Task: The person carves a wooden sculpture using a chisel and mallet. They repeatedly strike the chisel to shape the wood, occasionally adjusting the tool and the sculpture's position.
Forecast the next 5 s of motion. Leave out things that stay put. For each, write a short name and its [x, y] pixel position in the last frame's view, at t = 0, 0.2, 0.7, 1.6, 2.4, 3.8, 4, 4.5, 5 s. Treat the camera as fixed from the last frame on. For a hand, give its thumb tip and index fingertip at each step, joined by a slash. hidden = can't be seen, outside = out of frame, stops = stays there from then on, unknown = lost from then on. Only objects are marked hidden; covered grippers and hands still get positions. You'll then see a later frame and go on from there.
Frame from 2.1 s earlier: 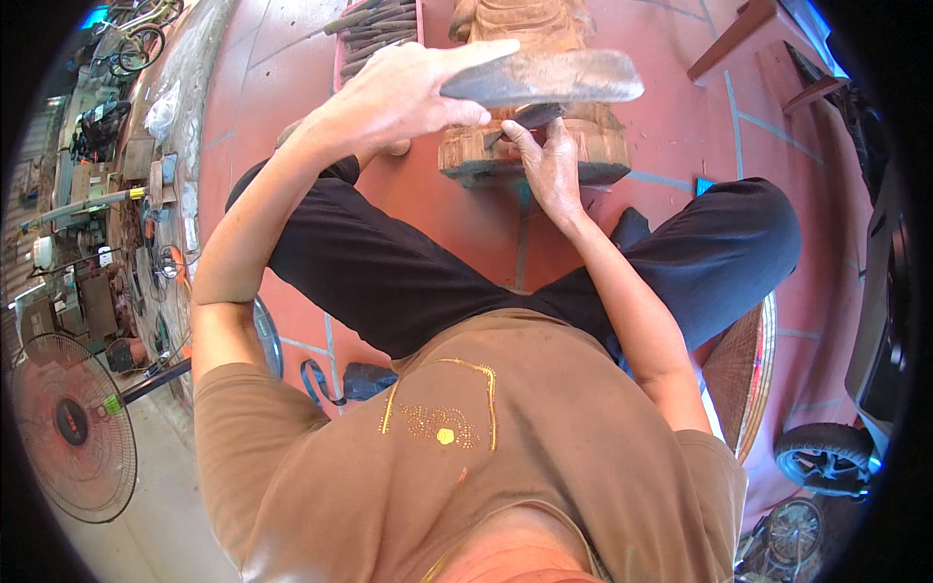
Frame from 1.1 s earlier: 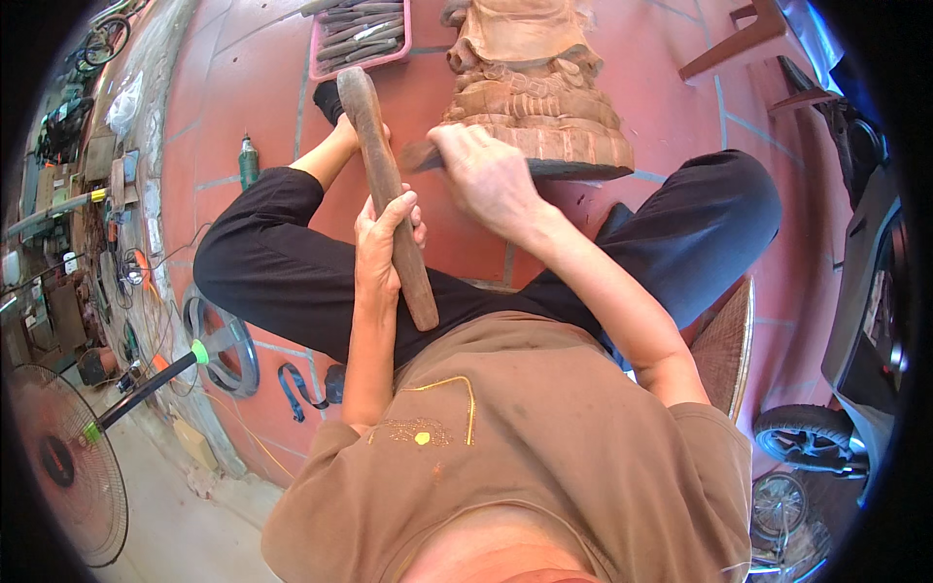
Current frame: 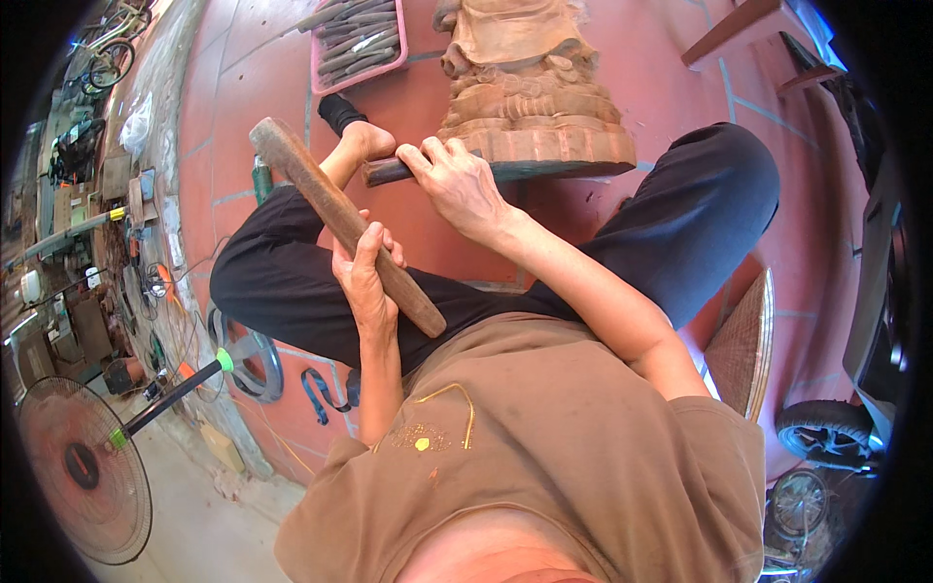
long wooden mallet stick: [347, 226] [367, 228] [356, 243] [356, 247] [352, 239] [343, 235] [321, 225] [333, 214] [364, 207]
dark-handled chisel: [415, 166] [420, 158] [417, 163] [415, 167] [406, 159] [409, 148] [410, 145] [413, 169] [507, 118]
left hand: [380, 225]/[368, 212] [389, 238]/[378, 221] [378, 250]/[369, 232] [371, 242]/[369, 231] [364, 234]/[365, 222] [357, 231]/[358, 218] [343, 221]/[343, 208] [337, 196]/[347, 191] [369, 191]/[372, 195]
right hand: [424, 176]/[408, 152] [424, 173]/[411, 149] [424, 173]/[409, 150] [419, 177]/[403, 156] [408, 169]/[396, 145] [421, 156]/[405, 132] [421, 155]/[406, 130] [431, 168]/[417, 156] [491, 157]/[505, 110]

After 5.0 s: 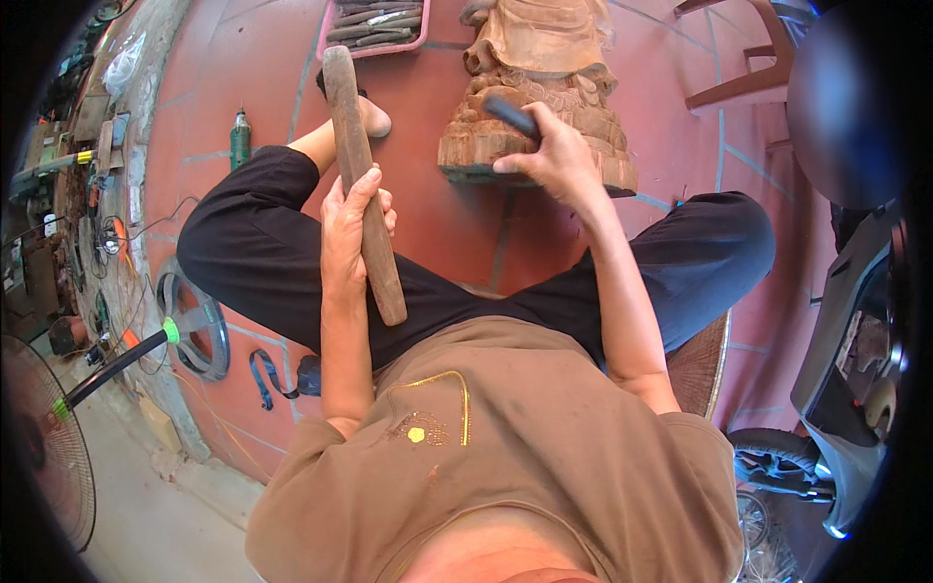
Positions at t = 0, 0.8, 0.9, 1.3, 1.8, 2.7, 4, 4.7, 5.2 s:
long wooden mallet stick: [364, 185] [372, 187] [374, 187] [375, 188] [376, 189] [380, 191] [412, 184] [413, 187] [421, 185]
dark-handled chisel: [525, 124] [521, 123] [526, 116] [520, 120] [506, 138] [491, 208] [660, 156] [630, 181] [630, 181]
left hand: [375, 168]/[373, 174] [386, 172]/[384, 172] [388, 172]/[386, 171] [391, 172]/[388, 173] [391, 170]/[385, 176] [393, 172]/[387, 177] [427, 169]/[428, 166] [432, 169]/[428, 172] [436, 170]/[434, 171]
right hand: [501, 158]/[524, 116] [505, 140]/[517, 123] [507, 129]/[521, 116] [501, 130]/[515, 115] [504, 146]/[501, 124] [493, 208]/[483, 171] [646, 153]/[660, 147] [635, 132]/[648, 125] [574, 136]/[578, 113]

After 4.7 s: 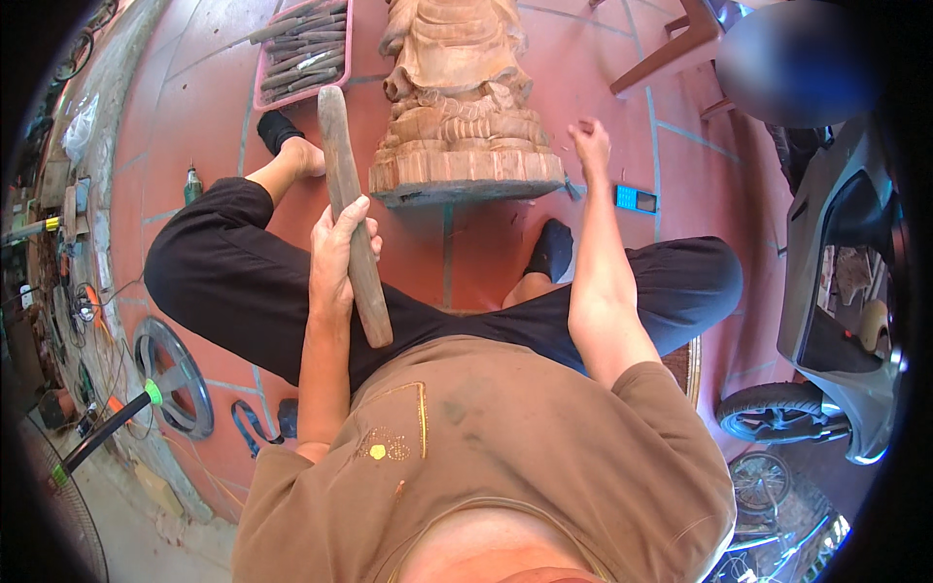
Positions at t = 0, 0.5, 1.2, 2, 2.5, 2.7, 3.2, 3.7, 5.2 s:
long wooden mallet stick: [351, 216] [359, 212] [358, 212] [372, 204] [370, 205] stops
left hand: [366, 196]/[365, 199] [370, 195]/[370, 198] [372, 195]/[371, 197] [386, 192]/[386, 193] [381, 192]/[382, 193] stops
right hand: [568, 129]/[581, 120] [502, 142]/[503, 120] [502, 143]/[505, 132] [515, 151]/[492, 149] [576, 148]/[555, 149] [583, 138]/[572, 132] [569, 152]/[574, 143] [545, 156]/[548, 150] [492, 133]/[497, 125]

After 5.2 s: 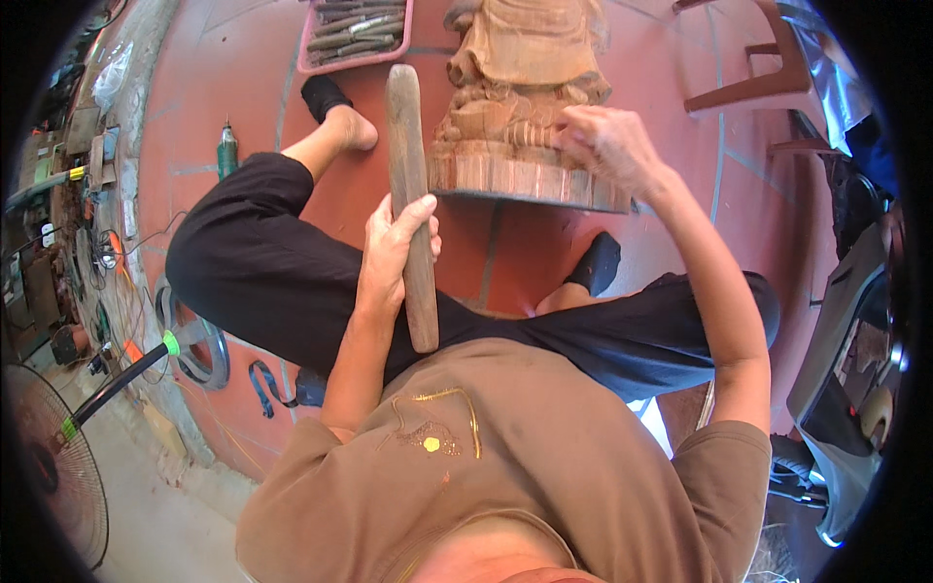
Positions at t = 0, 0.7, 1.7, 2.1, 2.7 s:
long wooden mallet stick: [413, 207] [410, 206] [399, 206] [236, 242] [55, 123]
left hand: [430, 198]/[426, 195] [425, 199]/[422, 194] [415, 193]/[404, 198] [243, 220]/[250, 187] unknown
right hand: [559, 142]/[565, 133] [509, 147]/[503, 137] [491, 139]/[499, 135] [487, 128]/[488, 125] [504, 140]/[510, 133]

